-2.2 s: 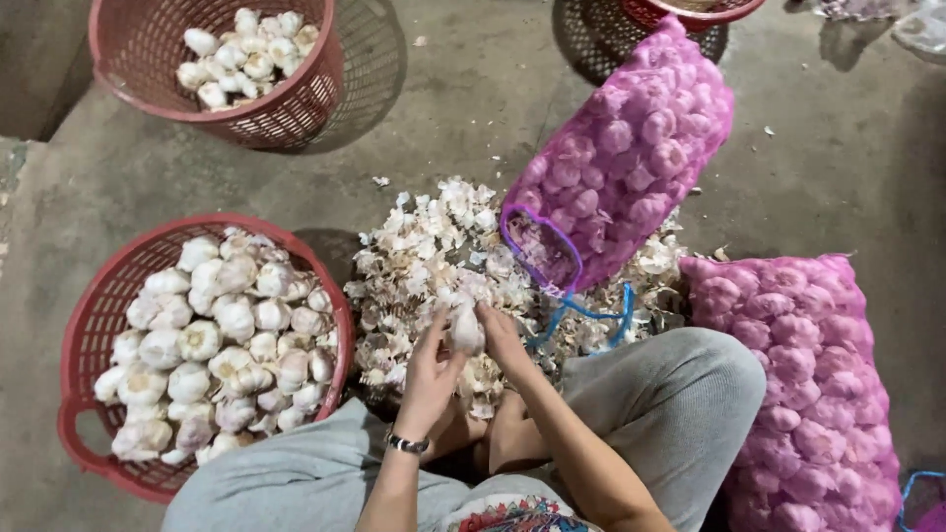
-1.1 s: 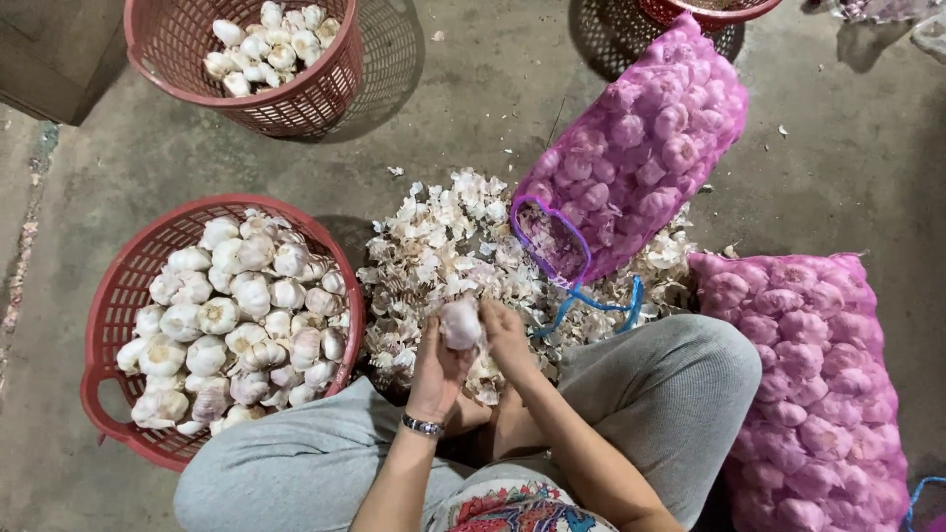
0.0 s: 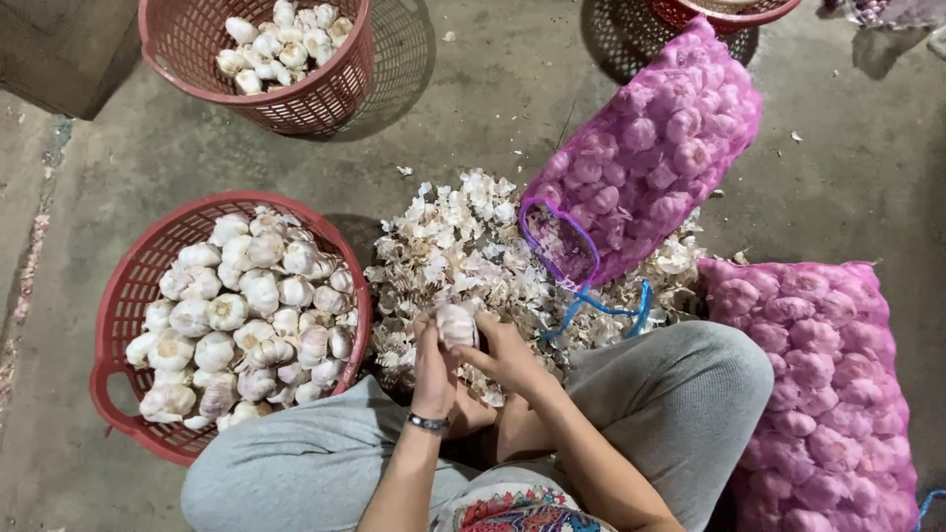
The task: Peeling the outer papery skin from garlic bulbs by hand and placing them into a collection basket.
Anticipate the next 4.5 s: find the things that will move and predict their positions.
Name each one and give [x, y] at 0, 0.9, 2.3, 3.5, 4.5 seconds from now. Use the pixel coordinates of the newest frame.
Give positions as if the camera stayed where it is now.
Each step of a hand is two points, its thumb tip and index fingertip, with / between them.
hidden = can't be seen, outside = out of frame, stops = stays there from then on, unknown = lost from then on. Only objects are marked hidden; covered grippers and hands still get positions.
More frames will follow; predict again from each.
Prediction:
white garlic bulb: [455, 325] [454, 335] [480, 328] [454, 328] hidden
open pink mesh sack of garlic: [643, 157] [643, 157] [643, 157] [643, 157] [690, 172]
left hand: [432, 316]/[441, 311] [438, 314]/[441, 309] [484, 347]/[468, 310] [421, 313]/[453, 332] [554, 301]/[571, 283]
right hand: [450, 358]/[475, 344] [466, 330]/[467, 313] [486, 295]/[482, 303] [485, 336]/[486, 342] [579, 282]/[584, 261]

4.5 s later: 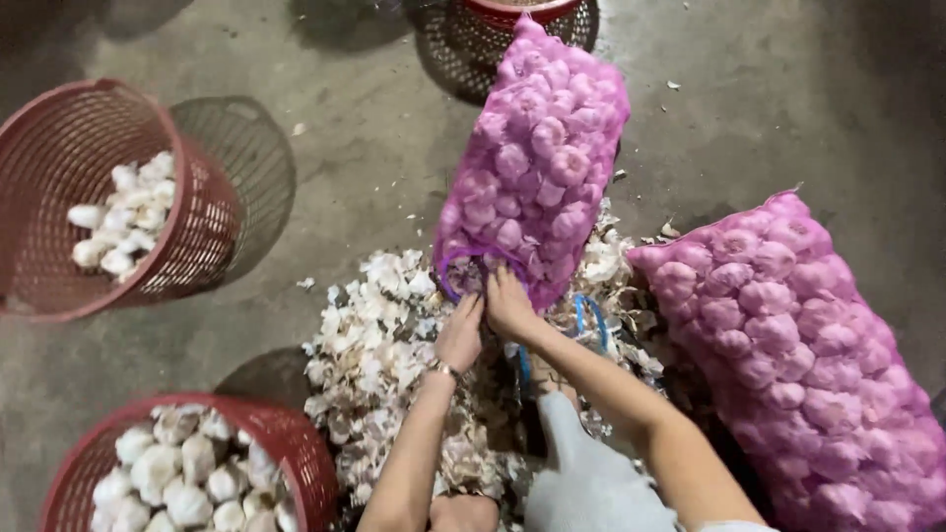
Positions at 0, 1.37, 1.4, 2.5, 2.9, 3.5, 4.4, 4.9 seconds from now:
open pink mesh sack of garlic: [535, 160] [535, 163] [534, 165] [513, 184] stops
white garlic bulb: hidden hidden hidden [443, 383] [378, 415] [217, 469] stops
white garlic bulb: hidden hidden hidden [477, 337] [477, 337] [456, 367] hidden hidden
cream garlic bulb: hidden hidden hidden [431, 326] [431, 326] [431, 326] [433, 328] [433, 372]
left hand: [469, 327]/[480, 302] [488, 262]/[473, 268] [485, 271]/[471, 276] [430, 401]/[422, 366] [372, 400]/[363, 391] [416, 388]/[407, 367] [312, 422]/[280, 395] [424, 393]/[405, 361]
right hand: [488, 298]/[487, 272] [499, 267]/[497, 246] [497, 279]/[496, 255] [423, 354]/[447, 383] [470, 395]/[470, 382] [450, 357]/[460, 359] [437, 335]/[421, 315] [440, 339]/[419, 366]

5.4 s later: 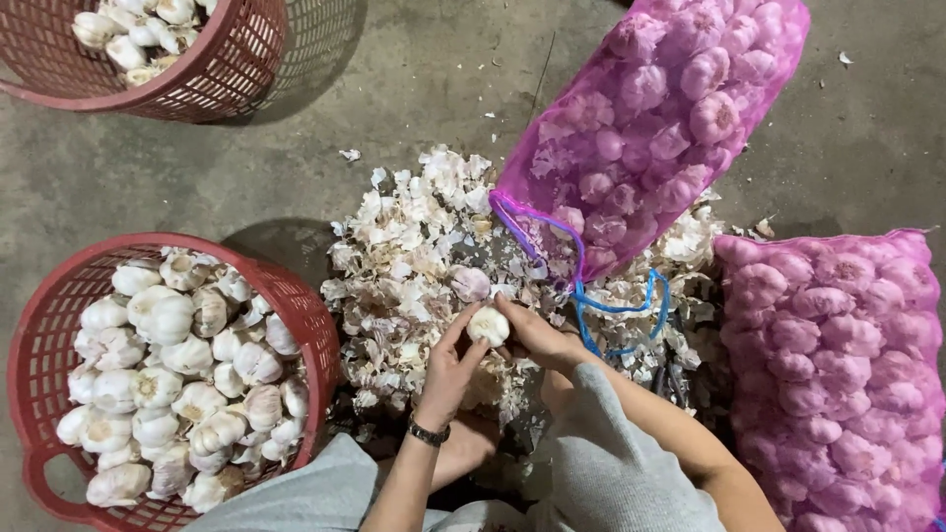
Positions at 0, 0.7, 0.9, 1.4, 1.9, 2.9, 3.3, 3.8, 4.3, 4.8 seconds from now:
small white garlic bulb: hidden hidden hidden hidden hidden hidden [506, 281] [491, 333] [499, 335] [501, 342]
left hand: [486, 340]/[477, 305] [488, 351]/[474, 324] [480, 356]/[474, 329] [486, 338]/[487, 343] [489, 338]/[489, 364] [216, 358]/[182, 347] [445, 325]/[436, 292] [488, 355]/[479, 322] [484, 363]/[481, 334] [479, 352]/[484, 348]
right hand: [496, 295]/[484, 328] [483, 340]/[477, 311] [488, 327]/[475, 311] [496, 315]/[480, 308] [493, 304]/[479, 314] [560, 225]/[555, 206] [516, 287]/[505, 265] [507, 300]/[471, 310] [490, 334]/[498, 326] [492, 322]/[489, 341]

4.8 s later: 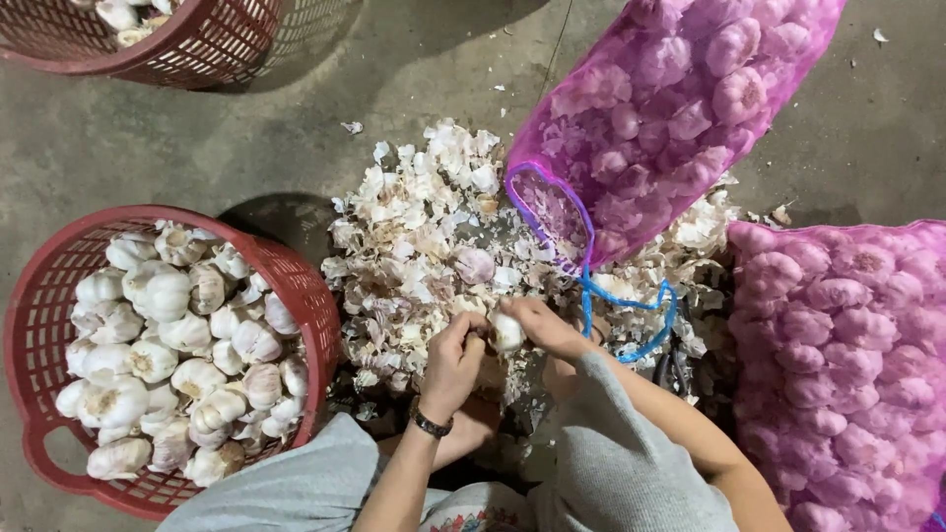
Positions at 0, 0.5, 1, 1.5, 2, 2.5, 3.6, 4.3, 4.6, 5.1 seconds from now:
purple-tinged garlic bulb: [473, 265] [473, 265] [473, 265] [473, 265] [473, 265] [473, 265] [474, 285] [493, 333] [504, 346] [510, 334]
left hand: [483, 339]/[488, 336] [481, 331]/[488, 343] [494, 349]/[485, 355] [491, 333]/[485, 328] [496, 329]/[495, 330] [500, 339]/[481, 356] [436, 314]/[425, 287] [509, 355]/[493, 309] [482, 327]/[495, 325] [444, 302]/[455, 315]
right hand: [497, 309]/[493, 328] [505, 302]/[489, 331] [502, 307]/[489, 319] [512, 315]/[491, 307] [516, 320]/[494, 307] [497, 306]/[488, 327] [480, 298]/[486, 282] [510, 293]/[507, 321] [501, 317]/[500, 343] [510, 307]/[487, 306]

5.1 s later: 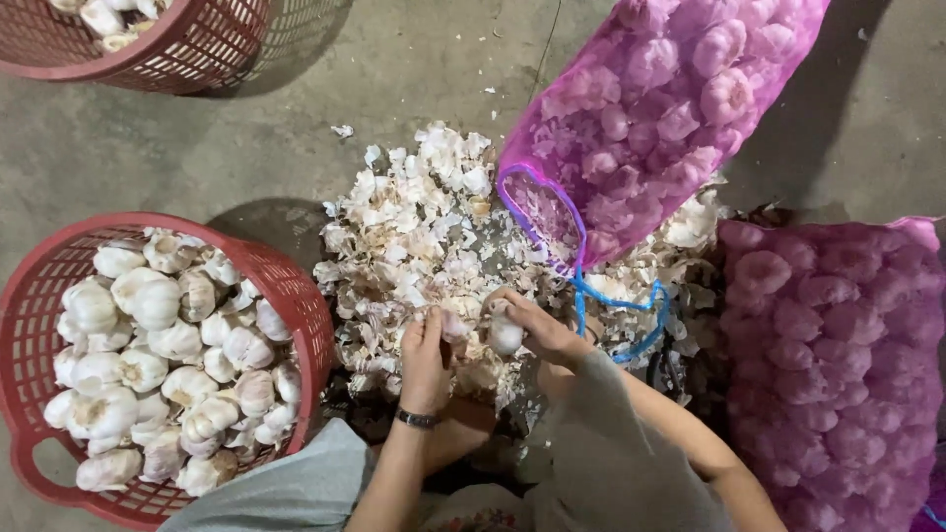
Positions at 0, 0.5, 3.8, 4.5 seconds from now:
open pink mesh sack of garlic: [659, 109] [659, 109] [678, 85] [675, 121]
white garlic bulb: hidden hidden [534, 219] [486, 309]
left hand: [437, 303]/[448, 315] [488, 326]/[489, 320] [411, 312]/[405, 288] [493, 333]/[473, 288]
right hand: [504, 306]/[480, 306] [514, 291]/[501, 303] [538, 213]/[542, 218] [505, 310]/[526, 335]

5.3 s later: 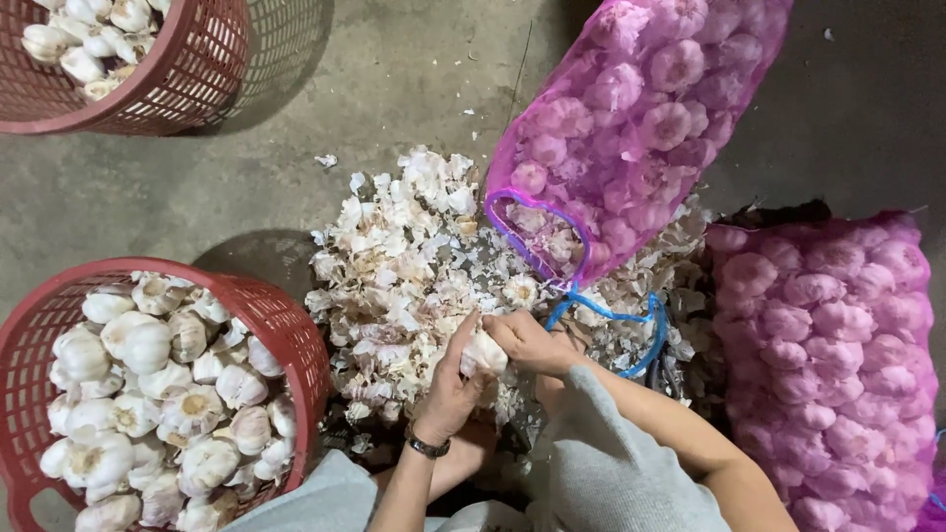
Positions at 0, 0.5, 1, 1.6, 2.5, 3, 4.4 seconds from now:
white garlic bulb: [482, 353] [478, 343] [333, 260] hidden hidden hidden hidden
small cream garlic bulb: hidden hidden [509, 323] [524, 298] [492, 314] [470, 324] [499, 351]
left hand: [489, 369]/[474, 312] [483, 362]/[478, 325] [338, 269]/[334, 262] [448, 312]/[451, 275] [425, 361]/[418, 327] [444, 311]/[456, 308] [525, 362]/[501, 343]
right hand: [486, 323]/[497, 353] [486, 358]/[480, 326] [509, 284]/[489, 300] [501, 324]/[497, 302] [497, 337]/[491, 323] [481, 342]/[472, 310] [501, 321]/[504, 342]

